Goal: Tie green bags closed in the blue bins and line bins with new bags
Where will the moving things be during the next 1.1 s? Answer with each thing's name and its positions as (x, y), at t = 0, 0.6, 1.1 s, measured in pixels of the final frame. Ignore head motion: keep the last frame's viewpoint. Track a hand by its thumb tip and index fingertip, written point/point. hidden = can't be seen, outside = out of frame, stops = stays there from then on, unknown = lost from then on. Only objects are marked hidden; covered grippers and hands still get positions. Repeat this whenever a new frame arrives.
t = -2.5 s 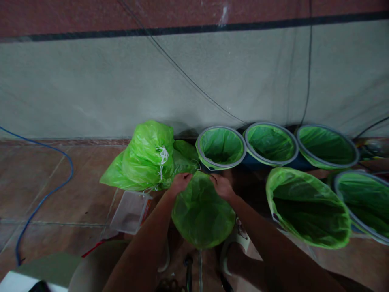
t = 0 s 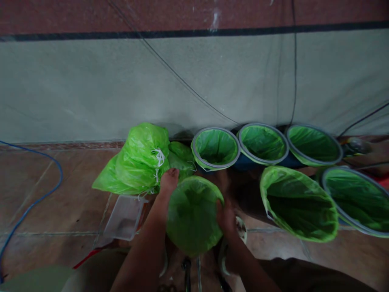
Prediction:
left hand: (179, 170)/(179, 171) (187, 184)/(187, 179) (181, 175)/(179, 172)
right hand: (223, 199)/(228, 196) (207, 184)/(206, 182) (217, 192)/(226, 187)

